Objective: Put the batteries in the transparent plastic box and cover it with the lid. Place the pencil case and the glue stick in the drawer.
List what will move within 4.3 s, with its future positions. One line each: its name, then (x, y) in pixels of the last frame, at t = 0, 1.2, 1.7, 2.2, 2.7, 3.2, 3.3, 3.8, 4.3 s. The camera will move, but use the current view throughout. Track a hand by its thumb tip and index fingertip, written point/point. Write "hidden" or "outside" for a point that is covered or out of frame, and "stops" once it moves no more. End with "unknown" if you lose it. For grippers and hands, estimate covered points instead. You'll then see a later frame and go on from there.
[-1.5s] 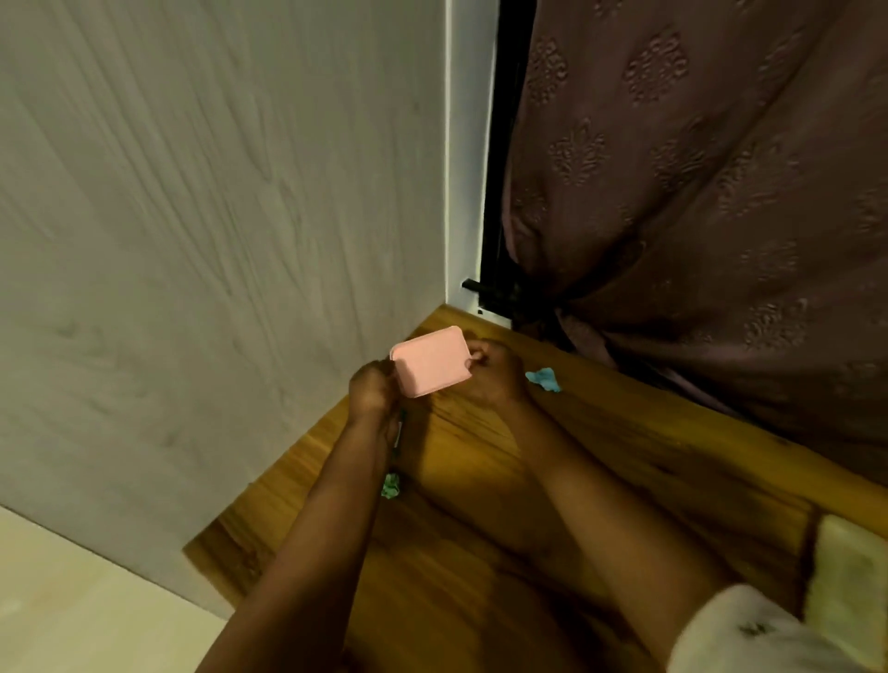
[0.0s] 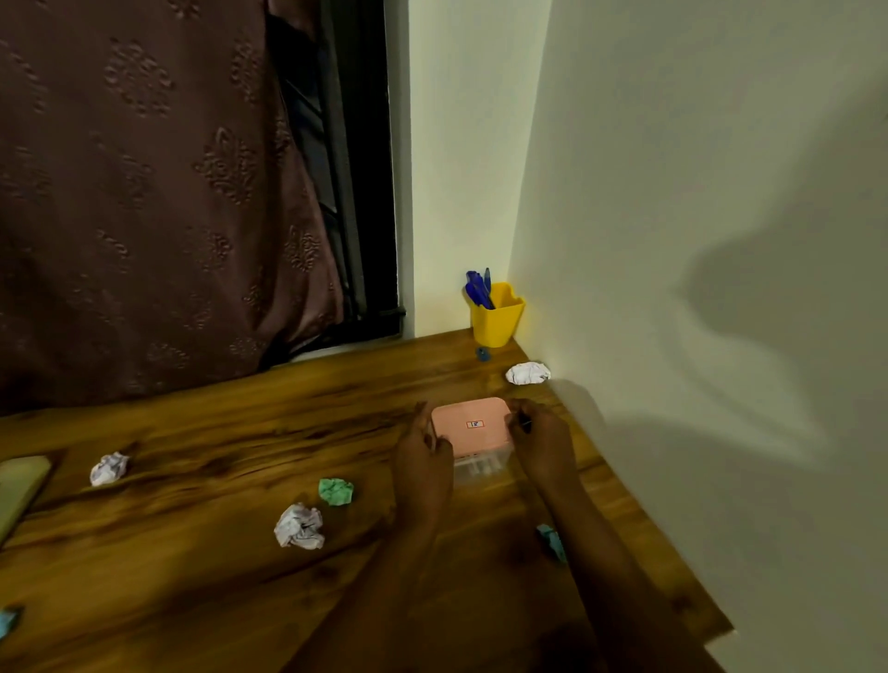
pink plastic lid: (472, 425) (475, 433) (466, 438) (129, 521) outside outside stops
transparent plastic box with batteries: (479, 462) (479, 462) (470, 474) (139, 574) outside outside stops
left hand: (443, 439)/(426, 399) (445, 412)/(428, 381) (428, 444)/(426, 434) (41, 548)/(50, 504) outside outside outside outside outside
right hand: (510, 415)/(509, 399) (502, 395)/(508, 375) (498, 428)/(486, 424) (146, 534)/(190, 473) outside outside outside outside outside

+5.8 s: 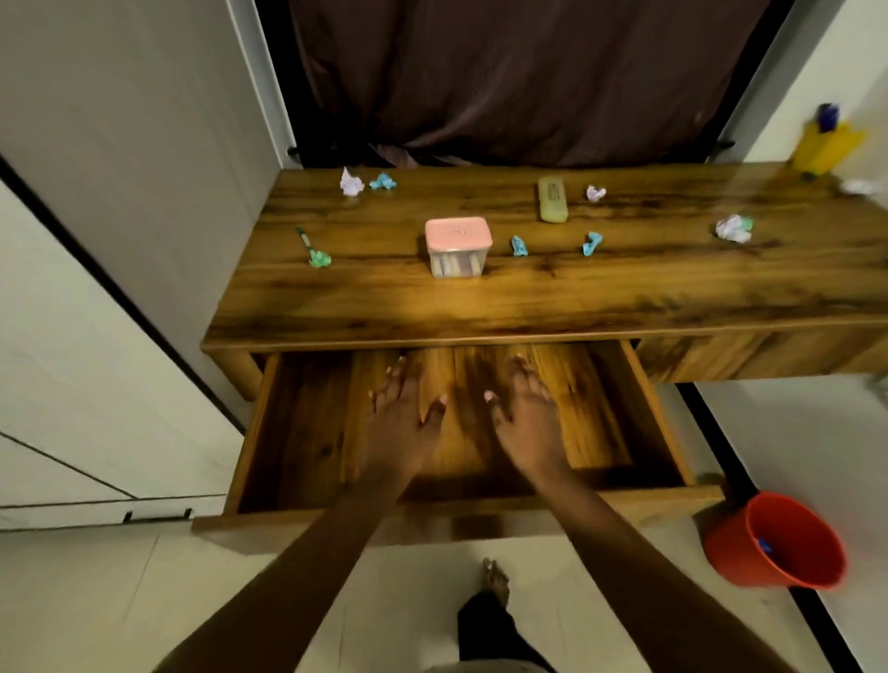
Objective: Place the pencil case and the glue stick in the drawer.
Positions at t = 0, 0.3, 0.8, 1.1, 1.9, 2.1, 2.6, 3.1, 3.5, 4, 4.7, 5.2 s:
pink plastic lid: (458, 233) (458, 231) (465, 263) (500, 318) (589, 453) (604, 453) (618, 454) stops
transparent plastic box with batteries: (458, 260) (458, 260) (468, 294) (502, 353) (584, 467) (597, 468) (609, 468) hidden hidden hidden hidden hidden
translucent yellow-green pencil case: (552, 198) (552, 198) (552, 198) (552, 198) (552, 198) (552, 198) (552, 198) (552, 198) (552, 198) (543, 206) (561, 340) (553, 395)
left hand: (441, 395)/(417, 360) (378, 210)/(352, 248) (450, 254)/(436, 251) (480, 313)/(467, 304) (577, 463)/(562, 433) (592, 465)/(571, 429) (620, 443)/(577, 418) (675, 280)/(654, 266) (582, 210)/(570, 216) (553, 202)/(541, 208) (562, 318)/(545, 295) unknown
right hand: (488, 392)/(507, 356) (485, 239)/(497, 235) (490, 257)/(493, 246) (526, 314)/(526, 301) (656, 436)/(656, 416) (680, 443)/(674, 428) (677, 443)/(664, 442) (738, 319)/(725, 309) (609, 203)/(602, 192) (551, 183)/(550, 173) (629, 330)/(615, 309) unknown

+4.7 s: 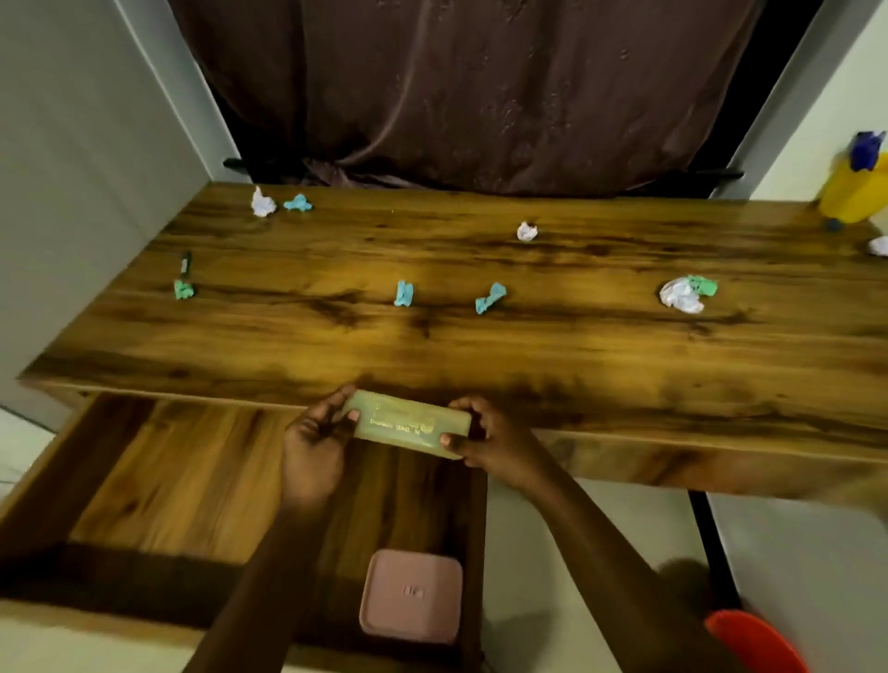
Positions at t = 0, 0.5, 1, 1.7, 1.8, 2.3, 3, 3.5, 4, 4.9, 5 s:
translucent yellow-green pencil case: (407, 423) (412, 478) (417, 520) stops
blue and yellow glue stick: outside outside outside outside outside outside (535, 426) (318, 543) (330, 615) stops

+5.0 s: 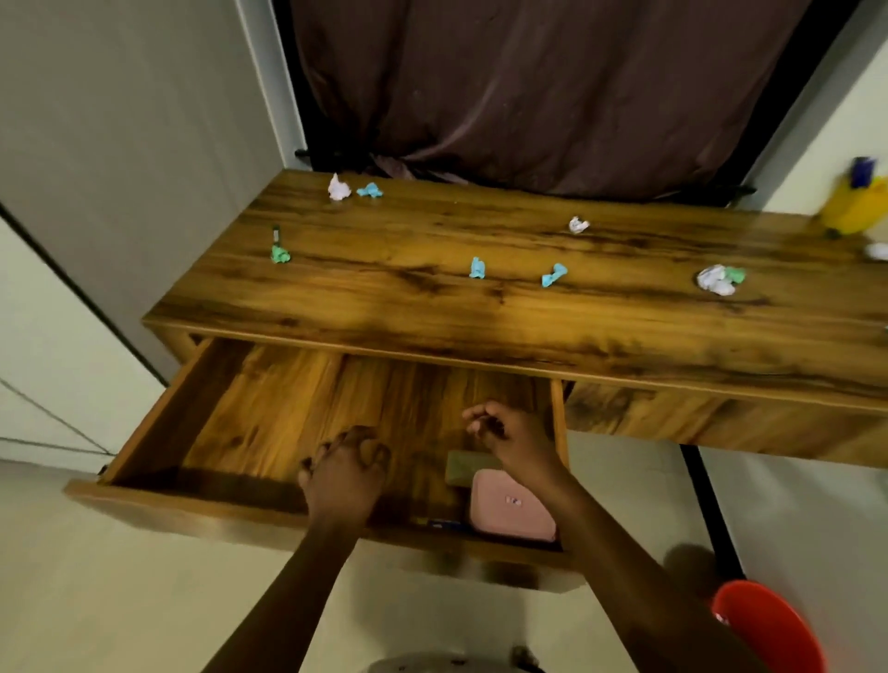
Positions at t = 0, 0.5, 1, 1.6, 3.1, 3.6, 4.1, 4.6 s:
small slim green case: (275, 236) (275, 236) (275, 236) (321, 236) (442, 510) stops
left hand: (379, 444)/(375, 430) (383, 345)/(372, 333) (246, 269)/(231, 259) (244, 266)/(230, 250) (353, 467)/(348, 458) (352, 468)/(343, 455) (598, 451)/(595, 430) (732, 329)/(719, 305)
right hand: (475, 424)/(460, 417) (497, 349)/(486, 342) (321, 256)/(319, 251) (326, 232)/(331, 235) (418, 477)/(409, 475) (440, 451)/(423, 444) (672, 463)/(662, 451) (820, 360)/(822, 346)

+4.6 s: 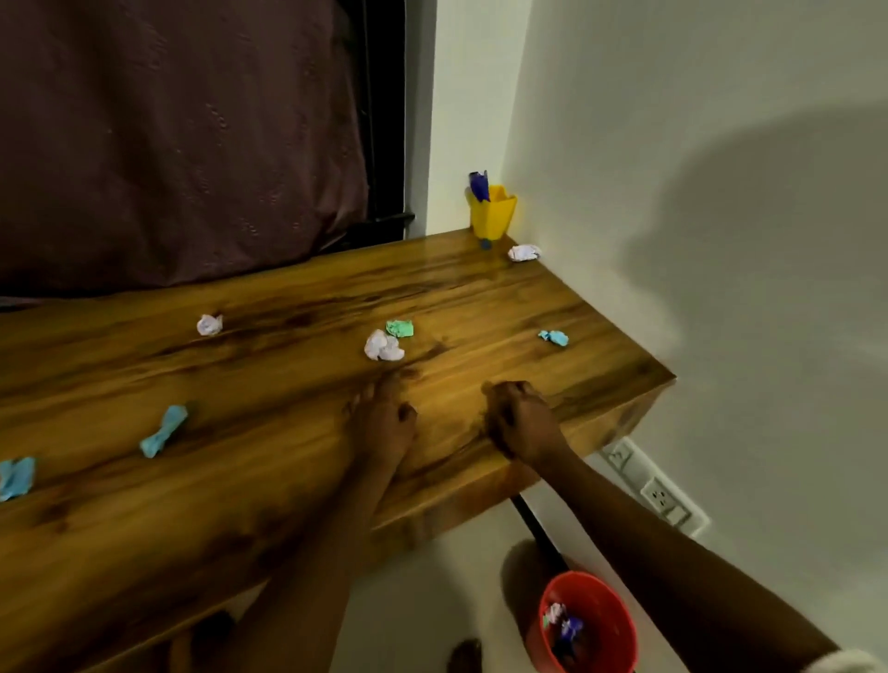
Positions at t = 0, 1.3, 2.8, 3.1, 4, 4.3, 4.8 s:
small blue sharpener: (486, 244) hidden outside hidden hidden hidden hidden
left hand: (407, 405)/(390, 377) (361, 319)/(355, 305) outside outside outside outside outside
right hand: (488, 411)/(490, 387) (480, 256)/(481, 252) outside outside outside outside outside

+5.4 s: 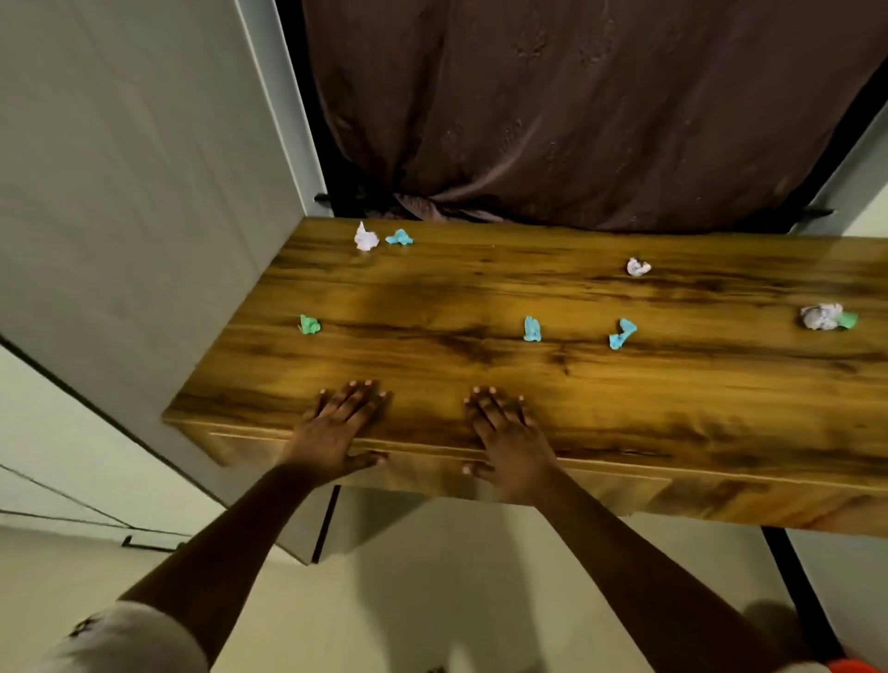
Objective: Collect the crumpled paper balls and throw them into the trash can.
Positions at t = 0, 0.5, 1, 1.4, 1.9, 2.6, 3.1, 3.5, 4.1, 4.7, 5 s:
crumpled green paper: (308, 325) (308, 325) (306, 326) (314, 317) (316, 294) (335, 284) (338, 289) (374, 297) (466, 341) (560, 373) (569, 369)
crumpled white paper: (365, 237) (365, 237) (365, 237) (365, 237) (360, 238) (331, 273) (340, 278) (379, 285) (465, 333) (557, 363) (565, 359)
crumpled blue paper: (400, 237) (400, 237) (400, 237) (400, 237) (400, 237) (400, 237) (394, 239) (389, 253) (473, 319) (568, 349) (579, 347)
crumpled blue paper: (531, 329) (531, 329) (531, 329) (531, 329) (531, 329) (531, 329) (531, 329) (531, 329) (527, 326) (554, 340) (569, 340)
left hand: (387, 453)/(378, 393) (374, 449)/(381, 384) (299, 350)/(295, 340) (287, 296)/(310, 288) (300, 260)/(315, 255) (319, 244)/(344, 246) (327, 256)/(340, 249) (368, 258)/(385, 253) (471, 301)/(473, 293) (569, 327)/(572, 317) (577, 328)/(581, 318)
right hand: (465, 461)/(468, 394) (428, 425)/(436, 384) (315, 337)/(300, 317) (310, 320)/(311, 310) (356, 242)/(361, 220) (333, 254)/(325, 248) (404, 244)/(396, 233) (395, 263)/(391, 249) (529, 332)/(530, 312) (580, 348)/(566, 337) (616, 345)/(616, 321)

